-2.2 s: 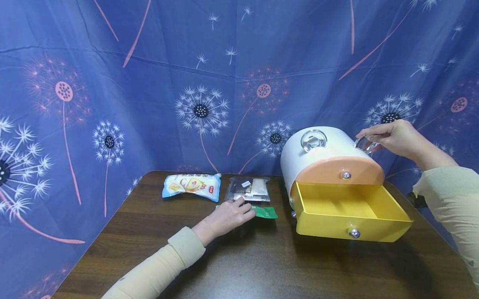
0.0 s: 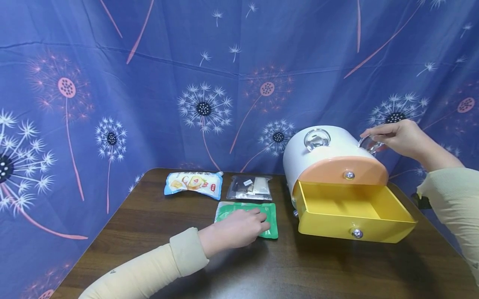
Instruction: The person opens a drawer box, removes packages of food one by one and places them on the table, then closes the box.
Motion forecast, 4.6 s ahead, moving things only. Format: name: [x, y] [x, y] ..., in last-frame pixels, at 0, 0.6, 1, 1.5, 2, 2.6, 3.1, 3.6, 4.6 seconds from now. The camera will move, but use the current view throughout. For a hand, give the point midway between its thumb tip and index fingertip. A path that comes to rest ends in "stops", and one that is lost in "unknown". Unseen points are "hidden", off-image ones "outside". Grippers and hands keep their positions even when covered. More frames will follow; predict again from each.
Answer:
yellow drawer: [353, 213] [353, 213] [353, 213] [353, 213] [353, 213] [353, 213] [354, 212] [353, 210] [348, 200]
left hand: [266, 232] [289, 234] [308, 235] [338, 237] [365, 245] [377, 244] [376, 242] [371, 236] [364, 217]

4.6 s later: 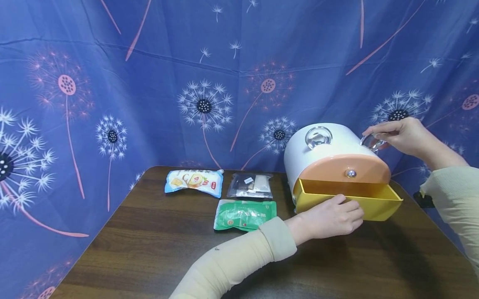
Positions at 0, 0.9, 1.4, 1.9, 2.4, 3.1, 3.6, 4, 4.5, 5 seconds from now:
yellow drawer: [349, 199] [346, 190] [347, 189] [347, 189] [341, 189] stops
grey-green drawer: hidden [351, 210] [351, 210] [351, 210] [351, 210] [351, 210] [349, 208] [353, 215] [358, 219] [355, 224]
left hand: [365, 216] [360, 206] [355, 198] [355, 198] [353, 209] [345, 212] [346, 212] [352, 225] [355, 231] [360, 241]

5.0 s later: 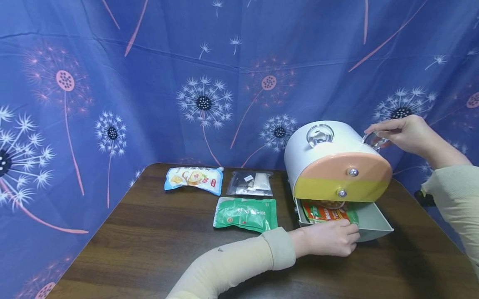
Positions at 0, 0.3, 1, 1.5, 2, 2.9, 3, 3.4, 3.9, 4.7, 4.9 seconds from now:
grey-green drawer: [355, 223] [351, 228] [350, 230] [348, 236] stops
green and red packet with brown stew picture: [329, 212] [329, 212] [329, 212] [329, 212] [329, 212] [343, 211] [343, 211] [341, 210] [339, 210] [351, 228] [354, 227]
left hand: [360, 241] [364, 250] [366, 257] [366, 257] [359, 233] [355, 234] [355, 235] [354, 235] [354, 233] [360, 225] [364, 224]

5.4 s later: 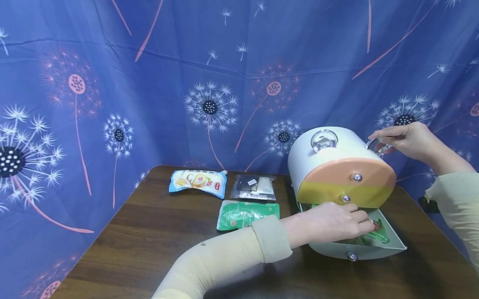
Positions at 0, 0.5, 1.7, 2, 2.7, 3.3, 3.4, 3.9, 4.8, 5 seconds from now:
green and red packet with brown stew picture: [371, 233] [376, 234] [341, 218] [314, 204] [258, 186] [227, 190] [221, 192] [208, 197] [193, 205] [193, 208]
left hand: [373, 232] [373, 233] [324, 206] [305, 195] [254, 184] [217, 192] [214, 192] [204, 198] [193, 206] [192, 210]

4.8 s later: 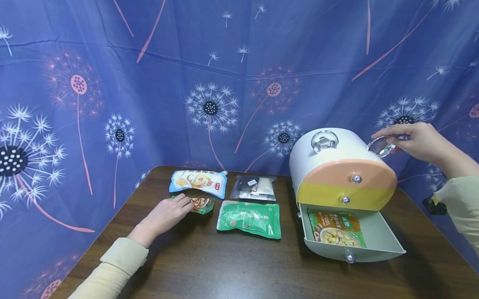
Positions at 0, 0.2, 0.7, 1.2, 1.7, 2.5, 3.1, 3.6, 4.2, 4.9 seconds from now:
left hand: [193, 206] [192, 210] [191, 218] [191, 223] [206, 219] [233, 206] [251, 203] [269, 202] [291, 204] [316, 211]

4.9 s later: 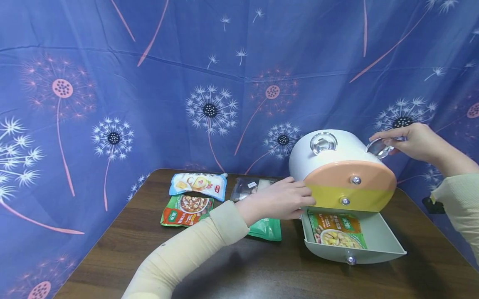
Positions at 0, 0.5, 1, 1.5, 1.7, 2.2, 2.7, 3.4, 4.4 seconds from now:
green and orange packet with yellow soup picture: [337, 230] [337, 230] [337, 230] [337, 230] [337, 230] [347, 227] [352, 226] [346, 234] [347, 235]
left hand: [314, 211] [331, 217] [341, 231] [349, 239] [349, 240] [354, 243] [355, 246] [353, 250] [361, 238]

